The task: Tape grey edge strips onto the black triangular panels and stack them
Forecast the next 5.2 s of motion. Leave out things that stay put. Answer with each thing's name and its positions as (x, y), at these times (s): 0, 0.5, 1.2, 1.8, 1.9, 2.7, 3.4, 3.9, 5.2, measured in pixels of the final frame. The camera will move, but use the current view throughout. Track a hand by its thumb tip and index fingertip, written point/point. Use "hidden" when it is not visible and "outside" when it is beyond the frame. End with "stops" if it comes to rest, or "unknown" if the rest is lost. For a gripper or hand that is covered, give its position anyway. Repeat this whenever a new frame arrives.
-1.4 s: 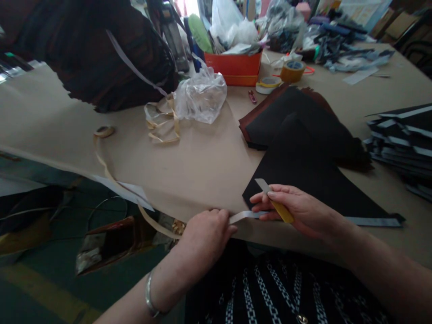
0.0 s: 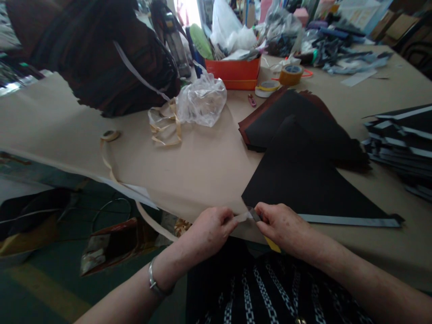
black triangular panel: (304, 180) (304, 180) (322, 206) (317, 234) (310, 220) stops
yellow-handled knife: (265, 231) (318, 193) (370, 194) (420, 227) (368, 200) (366, 218) (388, 173) (381, 174) (363, 176)
long grey tape strip with tan backing: (240, 217) (252, 207) (268, 198) (302, 207) (304, 211) (319, 220) (286, 186) (283, 180) (251, 185)
left hand: (238, 221)/(231, 233) (249, 214)/(242, 228) (265, 199)/(258, 211) (290, 208)/(280, 219) (296, 215)/(287, 224) (316, 229)/(310, 236) (256, 188)/(244, 194) (253, 180)/(241, 184) (200, 185)/(193, 193)
right hand: (263, 224)/(262, 225) (312, 189)/(308, 194) (356, 205)/(367, 212) (381, 236)/(374, 234) (348, 218)/(333, 206) (336, 224)/(343, 233) (374, 181)/(376, 186) (371, 179)/(368, 185) (348, 186)/(347, 187)

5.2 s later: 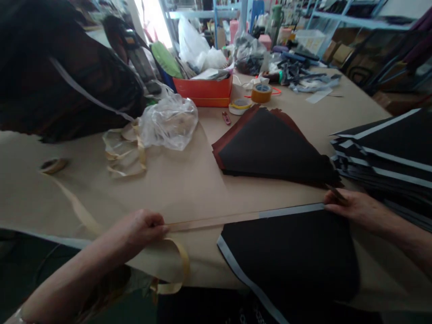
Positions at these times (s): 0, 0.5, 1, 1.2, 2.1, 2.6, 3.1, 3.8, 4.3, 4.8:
black triangular panel: (294, 257) (294, 257) (294, 257) (294, 257) (294, 257) (294, 257) (294, 257) (273, 247) (428, 221) outside
yellow-handled knife: (337, 195) (339, 195) (337, 194) (300, 203) (242, 224) (236, 245) (237, 255) (388, 306) outside outside
long grey tape strip with tan backing: (229, 219) (208, 223) (197, 224) (186, 226) (141, 240) (125, 256) (121, 264) (215, 212) (210, 207) (207, 207)
left hand: (168, 229)/(158, 241) (115, 234)/(104, 248) (94, 237)/(76, 254) (95, 236)/(77, 252) (212, 223)/(211, 224) (216, 226)/(211, 223) (228, 235)/(223, 243) (223, 231)/(214, 234) (210, 220)/(208, 217) (208, 218)/(205, 216)
right hand: (326, 207)/(326, 206) (328, 210)/(326, 207) (327, 206)/(325, 205) (292, 212)/(287, 210) (233, 222)/(236, 227) (231, 236)/(226, 221) (228, 237)/(221, 227) (370, 311)/(348, 300) outside outside

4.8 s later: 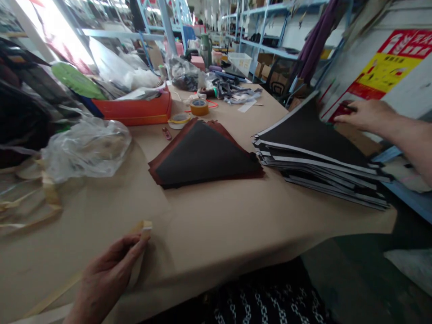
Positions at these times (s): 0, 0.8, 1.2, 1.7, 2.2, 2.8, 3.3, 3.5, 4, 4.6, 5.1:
black triangular panel: (205, 156) (201, 156) (200, 153) (230, 190) stops
yellow-handled knife: (348, 107) (243, 168) (244, 158) (261, 185) (286, 229) (264, 236) (302, 197) (308, 196) (303, 196) (284, 188) (285, 193)
long grey tape strip with tan backing: (144, 230) (143, 230) (145, 233) (190, 234) (237, 249) (243, 246) (247, 223) (248, 221) (246, 222) (238, 226) (203, 245)
left hand: (144, 242)/(145, 241) (148, 245)/(145, 246) (149, 242)/(145, 248) (187, 238)/(183, 248) (231, 257)/(227, 271) (236, 252)/(236, 266) (220, 237)/(209, 250) (212, 232)/(201, 247) (212, 233)/(199, 249) (210, 233)/(201, 248) (141, 269)/(128, 289)
right hand: (331, 115)/(341, 120) (246, 168)/(246, 170) (243, 159)/(240, 159) (286, 216)/(272, 213) (270, 240)/(265, 235) (250, 249)/(255, 254) (295, 207)/(298, 210) (303, 204)/(305, 208) (300, 203)/(302, 207) (279, 201)/(280, 200) (275, 202)/(278, 203)

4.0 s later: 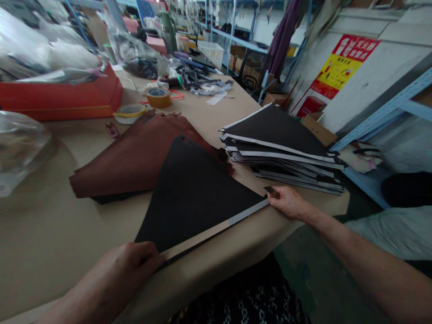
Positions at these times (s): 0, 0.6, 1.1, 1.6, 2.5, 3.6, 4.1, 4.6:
yellow-handled knife: (272, 192) (252, 188) (254, 192) (253, 192) (223, 208) (159, 296) (166, 296) (166, 296)
long grey tape strip with tan backing: (213, 231) (201, 239) (155, 272) (114, 300) (87, 312) (133, 286) (140, 279) (134, 288)
left hand: (167, 255)/(150, 278) (164, 255)/(153, 277) outside outside outside (119, 289)/(121, 289) (125, 289)/(130, 288) (104, 312)/(117, 304)
right hand: (269, 200)/(272, 203) (247, 202)/(248, 201) (244, 203)/(248, 203) (241, 207)/(248, 202) (226, 214)/(230, 217) (151, 285)/(153, 292) (162, 281)/(164, 287) (163, 281)/(163, 285)

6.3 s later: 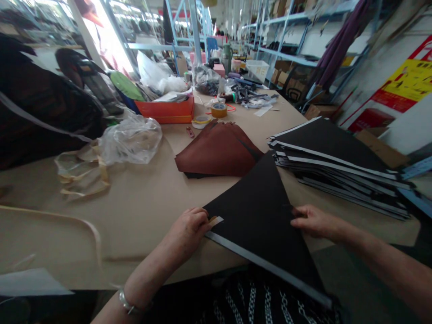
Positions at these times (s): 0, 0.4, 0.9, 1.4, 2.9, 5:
black triangular panel: (263, 225) (259, 241) (255, 235) stops
yellow-handled knife: (294, 212) (303, 260) (254, 206) (255, 206) (289, 178) (209, 202)
long grey tape strip with tan backing: (215, 221) (216, 216) (241, 230) (244, 220) (240, 199) (137, 230)
left hand: (212, 222)/(207, 233) (214, 218)/(206, 230) (237, 235)/(232, 250) (242, 224)/(230, 234) (211, 208)/(200, 217) (65, 234)/(56, 242)
right hand: (290, 226)/(292, 228) (299, 268)/(305, 279) (245, 225)/(239, 220) (251, 219)/(253, 220) (288, 185)/(287, 185) (201, 198)/(198, 202)

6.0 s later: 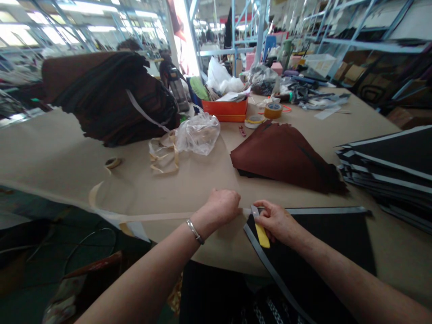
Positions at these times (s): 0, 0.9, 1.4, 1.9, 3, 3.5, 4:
black triangular panel: (317, 257) (317, 257) (363, 230) outside outside stops
triangular panel, brown with a black reverse: (280, 156) (280, 156) (280, 156) (280, 156) (275, 150) (283, 114) (348, 171)
yellow-handled knife: (261, 229) (413, 279) outside outside hidden hidden hidden
long grey tape strip with tan backing: (175, 216) (226, 191) (227, 192) (227, 193) (228, 194) (228, 193) (222, 185)
left hand: (240, 210)/(235, 209) (225, 198)/(221, 199) unknown
right hand: (257, 220)/(251, 208) (398, 283)/(386, 281) (413, 220)/(393, 210) outside (310, 178)/(308, 178) (346, 80)/(343, 85) (361, 88)/(354, 89)

